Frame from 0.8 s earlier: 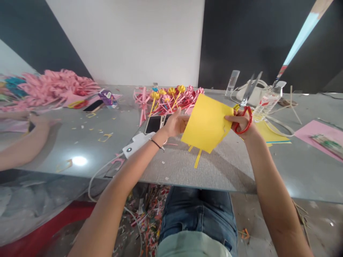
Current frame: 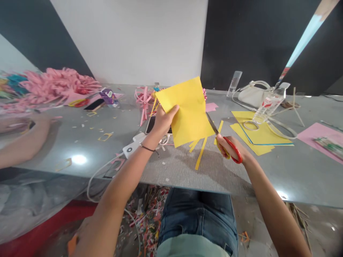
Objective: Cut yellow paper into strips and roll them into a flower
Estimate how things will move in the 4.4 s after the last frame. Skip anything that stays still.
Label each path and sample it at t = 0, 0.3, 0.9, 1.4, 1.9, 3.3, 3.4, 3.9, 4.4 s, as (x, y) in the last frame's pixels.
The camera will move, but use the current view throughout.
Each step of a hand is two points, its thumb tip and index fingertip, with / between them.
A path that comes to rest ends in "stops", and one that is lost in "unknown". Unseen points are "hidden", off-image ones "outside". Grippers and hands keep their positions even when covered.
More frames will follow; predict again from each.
yellow paper sheet: (186, 112) (192, 116) (200, 124) (199, 124) (198, 124) (200, 128) stops
left hand: (179, 107)/(177, 101) (184, 111)/(183, 105) (192, 118)/(191, 112) (192, 118)/(191, 112) (191, 118)/(191, 112) (197, 125)/(195, 116) (198, 126)/(196, 118) stops

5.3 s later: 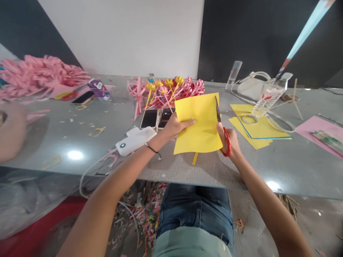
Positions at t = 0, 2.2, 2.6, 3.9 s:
yellow paper sheet: (198, 124) (188, 100) (187, 105) (161, 74)
red-handled scissors: (221, 126) (237, 92) (224, 101) hidden
left hand: (197, 122)/(195, 113) (184, 117)/(186, 113) (192, 117)/(191, 108) (181, 104)/(177, 102)
right hand: (216, 124)/(223, 141) (213, 105)/(226, 109) (207, 110)/(216, 114) unknown

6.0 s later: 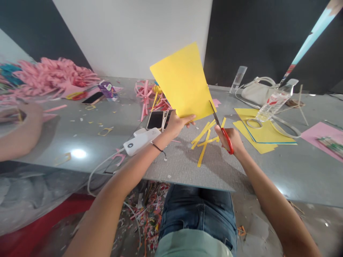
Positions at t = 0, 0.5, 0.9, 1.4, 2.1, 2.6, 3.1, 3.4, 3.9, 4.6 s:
yellow paper sheet: (183, 83) (183, 84) (183, 85) (188, 87) (195, 91) (194, 92) (196, 94) (197, 95) (198, 97) (199, 97)
left hand: (197, 116)/(193, 113) (197, 116)/(193, 114) (196, 115)/(192, 113) (198, 117)/(192, 116) (204, 123)/(197, 120) (203, 123)/(197, 120) (203, 125)/(198, 119) (204, 125)/(199, 120) stops
right hand: (214, 127)/(226, 140) (213, 129)/(227, 139) (212, 129)/(226, 141) (212, 129)/(216, 144) (215, 126)/(222, 141) (210, 131)/(223, 139) unknown

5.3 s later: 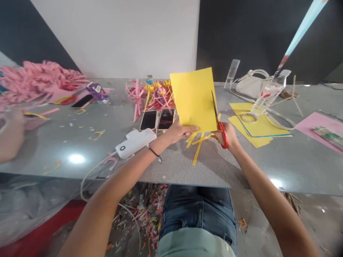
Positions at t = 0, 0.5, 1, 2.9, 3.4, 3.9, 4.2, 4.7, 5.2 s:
yellow paper sheet: (195, 100) (195, 102) (198, 105) (206, 114) (209, 117) (208, 119) (203, 113) (165, 91) (170, 88)
red-handled scissors: (218, 121) (219, 120) (220, 120) (225, 117) (227, 116) (226, 116) (224, 115) (212, 125) (211, 125)
left hand: (200, 129)/(197, 122) (201, 131)/(198, 123) (203, 133)/(199, 127) (208, 141)/(203, 138) (210, 144)/(204, 140) (209, 144)/(205, 140) (206, 137)/(202, 134) (186, 113)/(181, 110) (190, 115)/(187, 116)

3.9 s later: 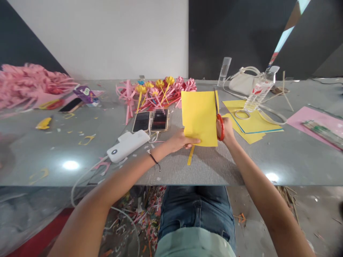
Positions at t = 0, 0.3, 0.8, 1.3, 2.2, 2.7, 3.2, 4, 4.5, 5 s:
yellow paper sheet: (199, 118) (194, 111) (154, 90) (158, 87) (159, 86) (160, 86) (160, 86) (161, 88) (161, 89) (167, 90)
red-handled scissors: (218, 114) (216, 113) (204, 124) stops
left hand: (201, 143)/(198, 139) (198, 136)/(195, 133) (177, 112)/(172, 110) (181, 114)/(178, 116) (181, 114)/(178, 115) (181, 114)/(178, 116) (181, 115)/(177, 116) (181, 115)/(176, 115) (181, 116)/(177, 116) (186, 119)/(181, 118)
right hand: (213, 121)/(217, 126) (211, 120)/(215, 126) (198, 123)/(208, 136) (197, 125)/(209, 135) (196, 126)/(209, 134) (196, 126)/(209, 134) (197, 126)/(210, 135) (195, 127)/(210, 136) (193, 129)/(205, 137) (196, 124)/(206, 136)

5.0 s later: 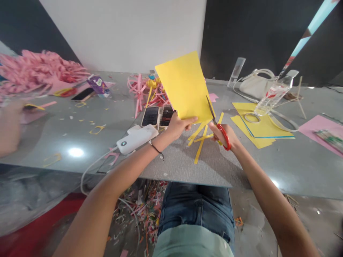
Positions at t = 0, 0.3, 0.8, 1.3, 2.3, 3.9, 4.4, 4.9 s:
yellow paper sheet: (184, 87) (192, 89) (194, 90) (188, 91) (189, 92) (197, 96) (199, 97) (205, 102)
red-handled scissors: (216, 123) (216, 122) (217, 122) (217, 122) (217, 122) (221, 121) (221, 122) (224, 118)
left hand: (200, 118)/(193, 117) (201, 120)/(195, 118) (203, 121)/(195, 121) (203, 122)/(196, 118) (203, 122)/(197, 118) (206, 123)/(200, 121) (206, 123)/(202, 122) (210, 129)/(204, 128)
right hand: (209, 124)/(217, 137) (210, 123)/(218, 137) (210, 123)/(218, 137) (206, 132)/(217, 133) (206, 128)/(221, 134) (212, 127)/(219, 133) (213, 128)/(213, 133) (218, 128)/(221, 133)

